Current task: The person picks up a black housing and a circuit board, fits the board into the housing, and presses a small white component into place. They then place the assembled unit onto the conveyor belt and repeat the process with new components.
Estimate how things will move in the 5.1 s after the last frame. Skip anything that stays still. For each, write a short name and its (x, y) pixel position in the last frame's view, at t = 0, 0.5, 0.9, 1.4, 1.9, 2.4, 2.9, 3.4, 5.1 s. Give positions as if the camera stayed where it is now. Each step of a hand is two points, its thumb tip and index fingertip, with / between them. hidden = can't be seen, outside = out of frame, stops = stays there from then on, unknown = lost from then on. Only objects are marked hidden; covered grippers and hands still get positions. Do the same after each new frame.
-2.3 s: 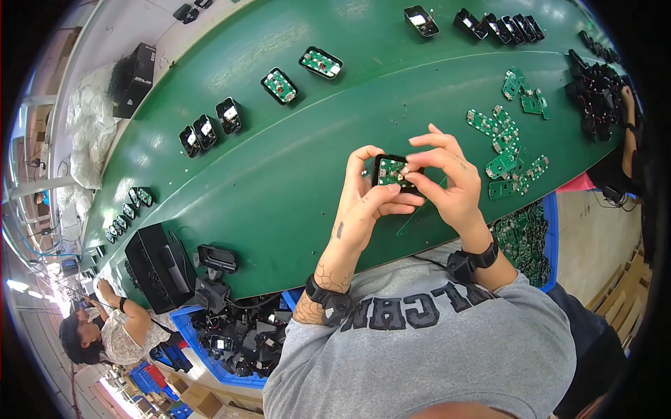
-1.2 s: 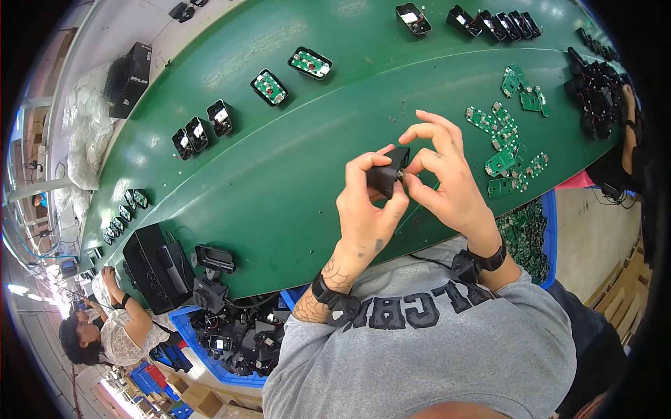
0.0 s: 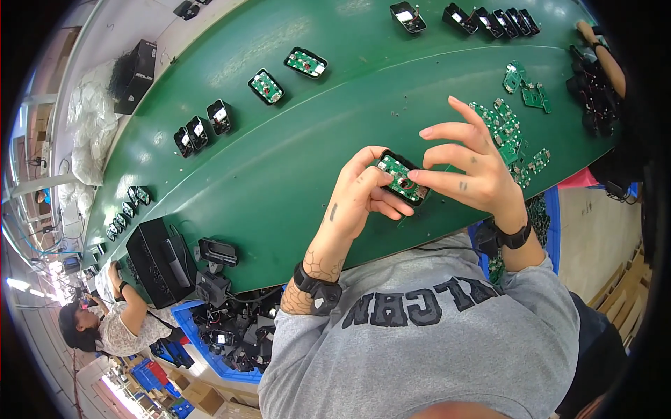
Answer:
black housing with circuit board: (402, 178) (407, 171) (415, 160) (412, 135) (399, 93) (347, 44) stops
black plastic housing: (183, 141) (183, 141) (183, 141) (183, 141) (183, 141) (183, 141) (186, 143) (244, 136) (417, 146)
green circuit board: hidden hidden hidden hidden hidden (481, 107) (474, 132) (457, 129) (419, 143)
left hand: (383, 172)/(392, 159) (390, 169)/(397, 155) (401, 162)/(401, 144) (401, 155)/(374, 130) (383, 102)/(374, 82) (330, 43)/(313, 27) (184, 145)/(178, 138) (238, 134)/(236, 118) (441, 171)/(404, 102)
right hand: (429, 180)/(421, 176) (431, 183)/(424, 179) (427, 176)/(427, 173) (416, 153)/(420, 148) (453, 174)/(438, 168) (491, 111)/(492, 105) (483, 130)/(477, 118) (467, 119)/(459, 105) (429, 135)/(429, 126)

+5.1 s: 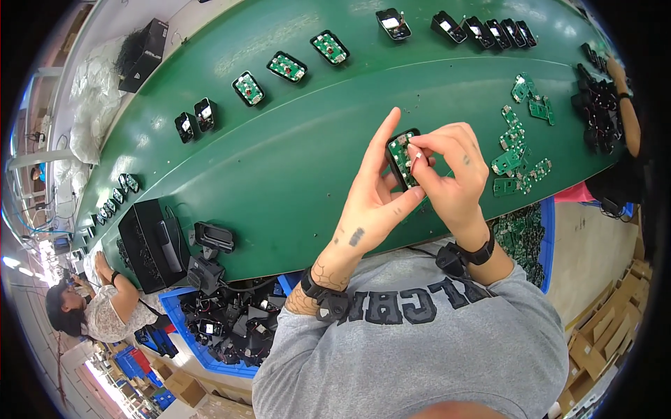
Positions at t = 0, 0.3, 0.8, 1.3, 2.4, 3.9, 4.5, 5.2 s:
black plastic housing: (406, 160) (410, 165) (419, 167) (400, 161) (394, 165) (387, 153) (365, 77) (307, 45)
green circuit board: (406, 159) (410, 165) (420, 170) (403, 161) (399, 164) (395, 150) (374, 76) (306, 44)
left hand: (426, 191)/(394, 113) (418, 191)/(387, 116) (415, 197)/(406, 119) (412, 184)/(393, 128) (399, 176)/(390, 143) (387, 163)/(384, 131) (355, 88)/(341, 64) (175, 87)/(164, 78)
right hand: (418, 151)/(417, 142) (417, 156)/(406, 127) (422, 175)/(412, 129) (413, 172)/(415, 127) (414, 179)/(420, 176) (406, 165)/(409, 160) (447, 155)/(440, 145) (508, 120)/(511, 112)

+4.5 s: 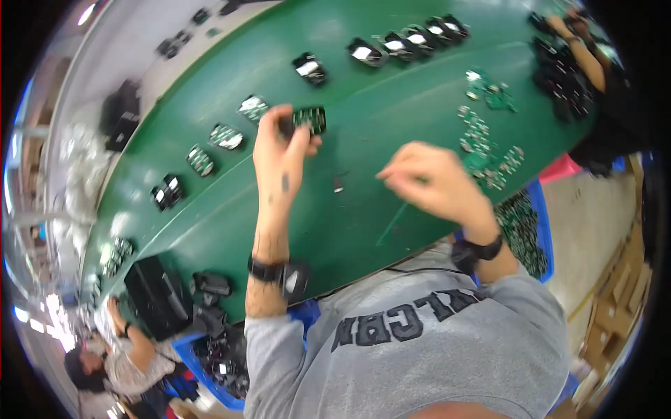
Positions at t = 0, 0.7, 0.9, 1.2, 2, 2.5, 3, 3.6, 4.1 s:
black plastic housing: (303, 122) (237, 107) stops
black plastic housing: (161, 197) (161, 197) (161, 197) (159, 195) (304, 205) (326, 204) (333, 196) (346, 199) (358, 194)
green circuit board: (308, 120) (237, 106) stops
green circuit board: hidden (468, 117) (462, 110) (449, 93) (390, 165) (373, 187) (375, 196) (352, 196) (363, 196)
left hand: (304, 129)/(289, 108) (150, 151)/(138, 144) (151, 193)/(147, 192) (165, 188)/(155, 180) (309, 213)/(294, 167) (327, 217)/(311, 170) (335, 209)/(319, 165) (359, 214)/(327, 161) (373, 213)/(344, 160)
right hand: (404, 174)/(396, 167) (469, 118)/(471, 109) (457, 109)/(455, 100) (457, 103)/(451, 82) (381, 142)/(377, 145) (367, 160)/(364, 158) (371, 168)/(368, 165) (358, 176)/(354, 167) (360, 197)/(348, 159)

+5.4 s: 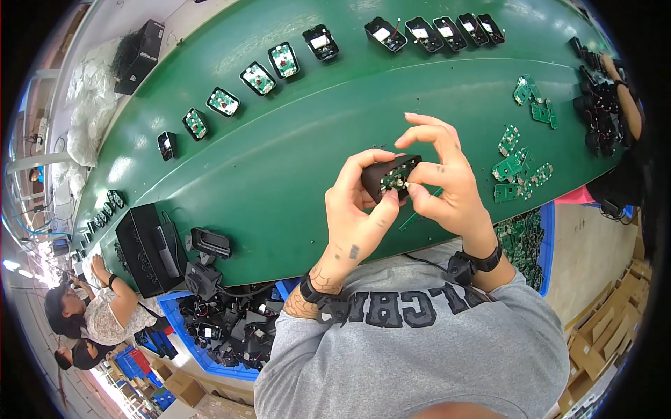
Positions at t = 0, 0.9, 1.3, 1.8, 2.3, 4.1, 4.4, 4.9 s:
black plastic housing: (389, 177) (395, 174) (401, 189) (404, 196) (381, 164) (214, 82) stops
black plastic housing: (167, 146) (167, 146) (167, 146) (167, 146) (167, 146) (151, 159) (380, 171) (402, 173)
green circuit board: (396, 178) (399, 186) (400, 189) (404, 196) (382, 166) (213, 81) stops
green circuit board: hidden hidden hidden hidden hidden (508, 152) (441, 181) (424, 195)
left hand: (393, 189)/(385, 155) (405, 187)/(392, 151) (383, 187)/(405, 177) (387, 186)/(407, 184) (387, 173)/(385, 144) (157, 161)/(155, 149) (384, 176)/(371, 135) (409, 183)/(397, 143)
right hand: (416, 188)/(421, 186) (416, 183)/(419, 176) (430, 199)/(419, 194) (430, 199)/(423, 197) (408, 190)/(405, 174) (526, 148)/(530, 137) (451, 155)/(452, 145) (434, 176)/(435, 167)

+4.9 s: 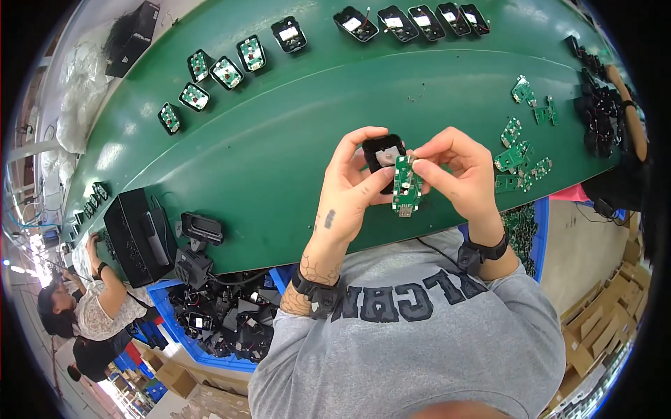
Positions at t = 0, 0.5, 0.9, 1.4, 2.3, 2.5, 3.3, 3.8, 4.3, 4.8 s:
black plastic housing: (384, 160) (391, 156) (406, 162) (423, 165) (405, 147) (408, 147) (409, 150) (411, 150) (415, 157) (420, 153)
green circuit board: (407, 184) (414, 182) (417, 171) (425, 167) (404, 149) (408, 148) (406, 149) (415, 151) (426, 161) (417, 153)
left hand: (392, 171)/(381, 130) (397, 166)/(386, 125) (406, 192)/(395, 122) (429, 195)/(407, 127) (421, 170)/(392, 118) (426, 167)/(399, 113) (401, 159)/(393, 129) (412, 163)/(398, 131) (422, 172)/(410, 140) (409, 161)/(407, 139)
right hand: (418, 165)/(420, 155) (423, 166)/(422, 154) (426, 155)/(431, 144) (436, 148)/(438, 141) (438, 171)/(441, 133) (421, 168)/(421, 150) (436, 156)/(427, 155) (431, 167)/(436, 164) (438, 171)/(441, 168) (441, 155)/(445, 144)

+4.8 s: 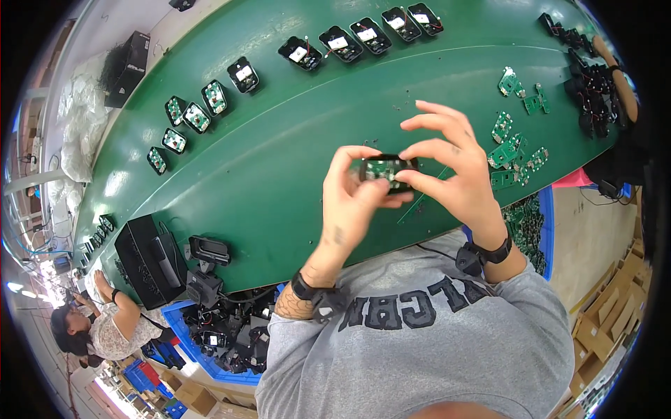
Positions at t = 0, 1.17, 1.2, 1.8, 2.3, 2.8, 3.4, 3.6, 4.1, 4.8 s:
black plastic housing: (388, 174) (337, 104) (307, 89) (267, 72) stops
black plastic housing: (243, 74) (243, 74) (243, 74) (243, 74) (243, 78) (343, 142) (397, 160) (399, 160) (414, 165) (416, 170)
green circuit board: (386, 173) (339, 105) (310, 89) (266, 72) stops
green circuit board: hidden hidden hidden (501, 124) (469, 124) (458, 156) (418, 182) (416, 172) (415, 165) (419, 174)
left hand: (380, 180)/(378, 157) (325, 114)/(310, 90) (299, 104)/(282, 81) (199, 78)/(195, 75) (237, 86)/(231, 71) (335, 153)/(324, 113) (404, 171)/(390, 125) (404, 172)/(389, 125) (428, 187)/(397, 124) (419, 184)/(417, 143)
right hand: (413, 171)/(415, 160) (409, 169)/(399, 155) (420, 171)/(409, 158) (506, 128)/(513, 113) (477, 127)/(477, 116) (467, 140)/(462, 123) (430, 160)/(425, 146) (427, 157)/(421, 142) (426, 154)/(420, 122) (418, 175)/(410, 138)

